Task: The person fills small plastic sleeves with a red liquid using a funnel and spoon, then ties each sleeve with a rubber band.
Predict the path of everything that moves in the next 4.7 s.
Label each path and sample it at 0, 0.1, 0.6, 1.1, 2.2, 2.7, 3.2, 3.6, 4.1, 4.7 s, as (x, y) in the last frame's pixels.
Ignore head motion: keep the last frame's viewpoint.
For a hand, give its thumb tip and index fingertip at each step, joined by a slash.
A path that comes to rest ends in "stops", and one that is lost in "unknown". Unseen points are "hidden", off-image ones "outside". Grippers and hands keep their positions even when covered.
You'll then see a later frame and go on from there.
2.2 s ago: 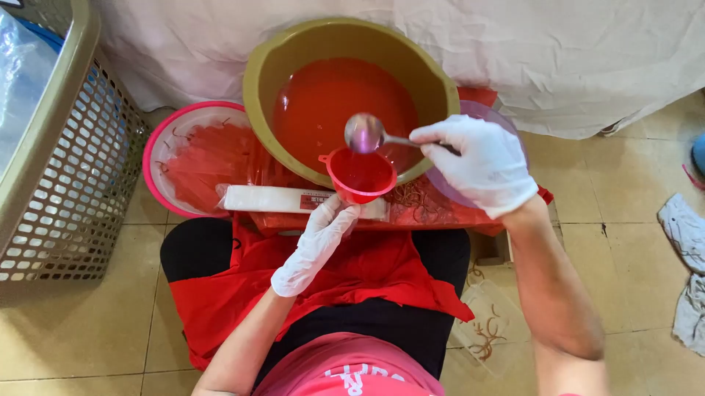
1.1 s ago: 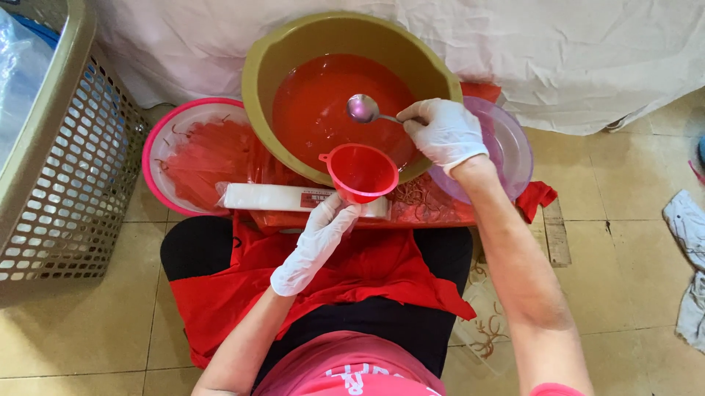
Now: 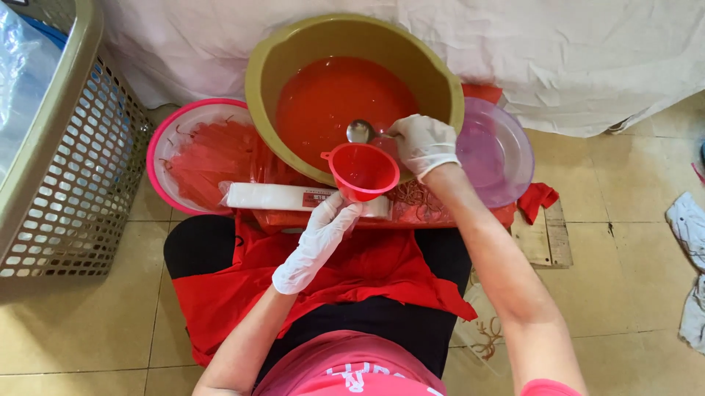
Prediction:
metal spoon: (377, 134) (374, 137) (385, 114) (397, 148) (385, 116) (397, 142) (382, 131) (376, 130) (388, 116) (396, 126)
right hand: (397, 137)/(389, 134) (393, 140)/(384, 139) (409, 121)/(401, 116) (433, 151)/(416, 146) (408, 121)/(400, 117) (436, 149)/(419, 140) (403, 134)/(394, 130) (397, 133)/(388, 129) (414, 122)/(405, 115) (428, 132)/(416, 127)

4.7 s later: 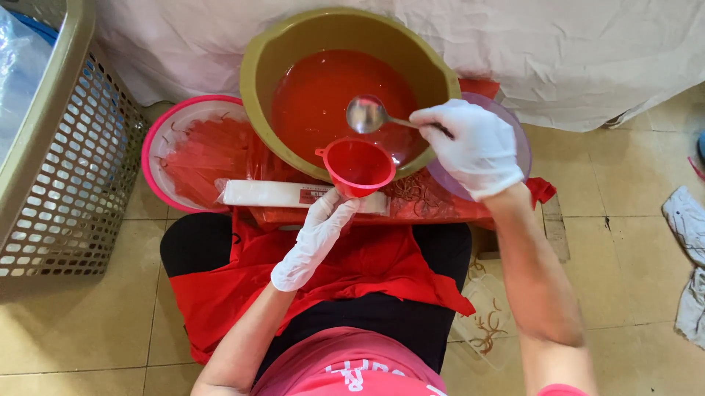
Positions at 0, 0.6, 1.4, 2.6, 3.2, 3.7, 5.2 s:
metal spoon: (392, 120) (373, 122) (395, 148) (392, 111) (405, 141) (473, 157) (479, 171)
red plastic funnel: (359, 166) (360, 165) (359, 169) (355, 166) (354, 163) (346, 142) (499, 102)
small plastic sleeve of red liquid: hidden hidden (348, 226) (347, 225) (348, 227) (349, 211) (367, 207)
left hand: (359, 197)/(364, 188) (359, 196)/(364, 188) (357, 195)/(363, 186) (359, 198)/(363, 179) (359, 197)/(367, 184) (355, 180)/(369, 169) (373, 181)/(389, 178)
right hand: (425, 126)/(413, 121) (397, 126)/(389, 121) (434, 149)/(415, 145) (420, 119)/(411, 111) (442, 149)/(423, 143) (479, 175)/(479, 162) (519, 126)/(524, 120)

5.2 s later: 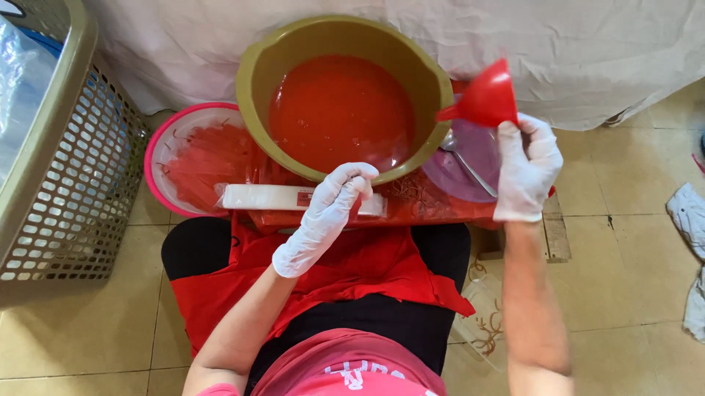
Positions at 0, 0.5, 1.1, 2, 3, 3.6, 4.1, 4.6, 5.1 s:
red plastic funnel: (486, 100) (479, 141) (473, 148) stops
small plastic sleeve of red liquid: (356, 206) (362, 200) (369, 193) (370, 212) (364, 215) (358, 187) (351, 166) (375, 198) (370, 190)
left hand: (361, 180)/(377, 177) (368, 180)/(379, 179) (371, 173)/(382, 171) (381, 193)/(398, 176) (372, 180)/(385, 179) (373, 161)/(395, 176) (333, 123)/(352, 135) (359, 160)/(384, 172) (352, 152)/(373, 165)
right hand: (507, 123)/(511, 117) (496, 148)/(524, 130) (350, 198)/(356, 188) (378, 193)/(377, 184) (381, 193)/(375, 191) (411, 191)/(420, 159) (361, 210)/(389, 185) (404, 236)/(389, 211) (382, 244)/(402, 214)

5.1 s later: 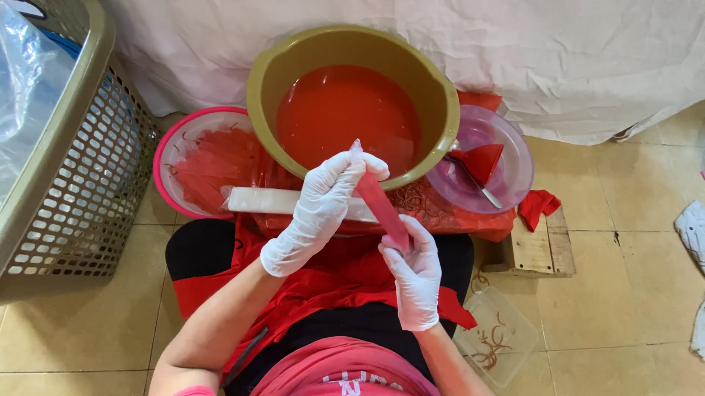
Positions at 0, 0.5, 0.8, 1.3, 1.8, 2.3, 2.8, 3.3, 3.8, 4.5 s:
small plastic sleeve of red liquid: (377, 198) (377, 210) (378, 206) (375, 209) (371, 207) (376, 233) (374, 254) (379, 283) (344, 278) (341, 283)
left hand: (361, 160)/(381, 173) (370, 168)/(386, 175) (364, 166)/(381, 172) (364, 168)/(380, 175) (362, 170)/(381, 174) (372, 191)/(390, 201) (388, 232)/(395, 238) (397, 262)/(401, 259) (352, 254)/(364, 259) (346, 258)/(356, 262)
right hand: (386, 253)/(408, 223) (399, 237)/(388, 224) (393, 244)/(397, 224) (379, 250)/(392, 224) (377, 247)/(382, 222) (385, 254)/(355, 248) (380, 252)/(391, 216) (400, 247)/(395, 242) (433, 210)/(428, 199) (435, 194)/(431, 183)

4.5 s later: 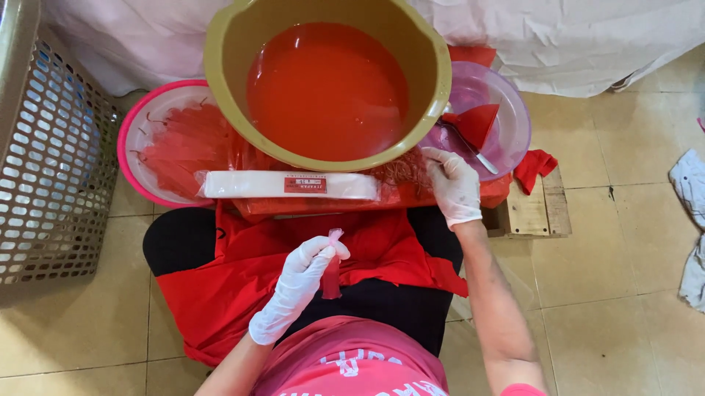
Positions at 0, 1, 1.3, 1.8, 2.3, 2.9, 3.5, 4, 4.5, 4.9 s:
small plastic sleeve of red liquid: (331, 271) (317, 266) (323, 269) (347, 259) (350, 252) (372, 228) (376, 227) (383, 232) (396, 234) (402, 249)
tan rubber band: hidden (422, 170) (412, 183) (355, 228) (342, 231) (366, 250) (385, 236) (395, 241) (403, 232) (407, 239)
left hand: (334, 245)/(346, 247) (313, 240)/(326, 246) (320, 243)/(333, 248) (348, 240)/(357, 245) (356, 243)/(363, 246) (374, 225)/(377, 227) (384, 218)/(389, 218) (385, 228)/(391, 230) (396, 230)/(398, 226) (404, 242)/(406, 237)
right hand: (427, 165)/(421, 154) (427, 171)/(423, 168) (417, 185)/(413, 180) (357, 236)/(353, 230) (356, 246)/(350, 240) (356, 281)/(353, 278) (384, 272)/(383, 269) (407, 245)/(403, 244) (412, 238)/(406, 233) (417, 243)/(410, 244)

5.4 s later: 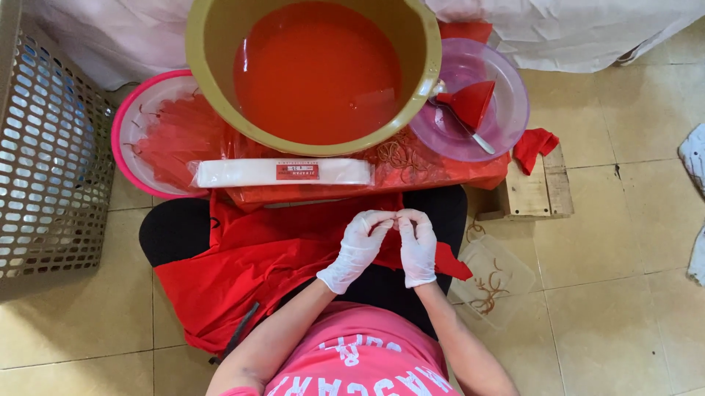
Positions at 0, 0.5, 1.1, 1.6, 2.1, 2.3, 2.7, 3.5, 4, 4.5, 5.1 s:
left hand: (390, 221)/(395, 214) (387, 219)/(387, 202) (390, 221)/(395, 206) (390, 220)/(395, 217) (384, 221)/(384, 196) (383, 221)/(382, 195) (384, 221)/(384, 198) (385, 223)/(392, 226) (381, 220)/(389, 220) stops
right hand: (406, 217)/(400, 216) (400, 217)/(398, 214) (401, 219)/(398, 218) (402, 221)/(398, 220) (400, 219)/(396, 217) (401, 217)/(396, 216) (399, 217)/(395, 216) (390, 228)/(388, 225) (400, 220)/(395, 221) (398, 215)/(392, 216) (403, 228)/(398, 227)

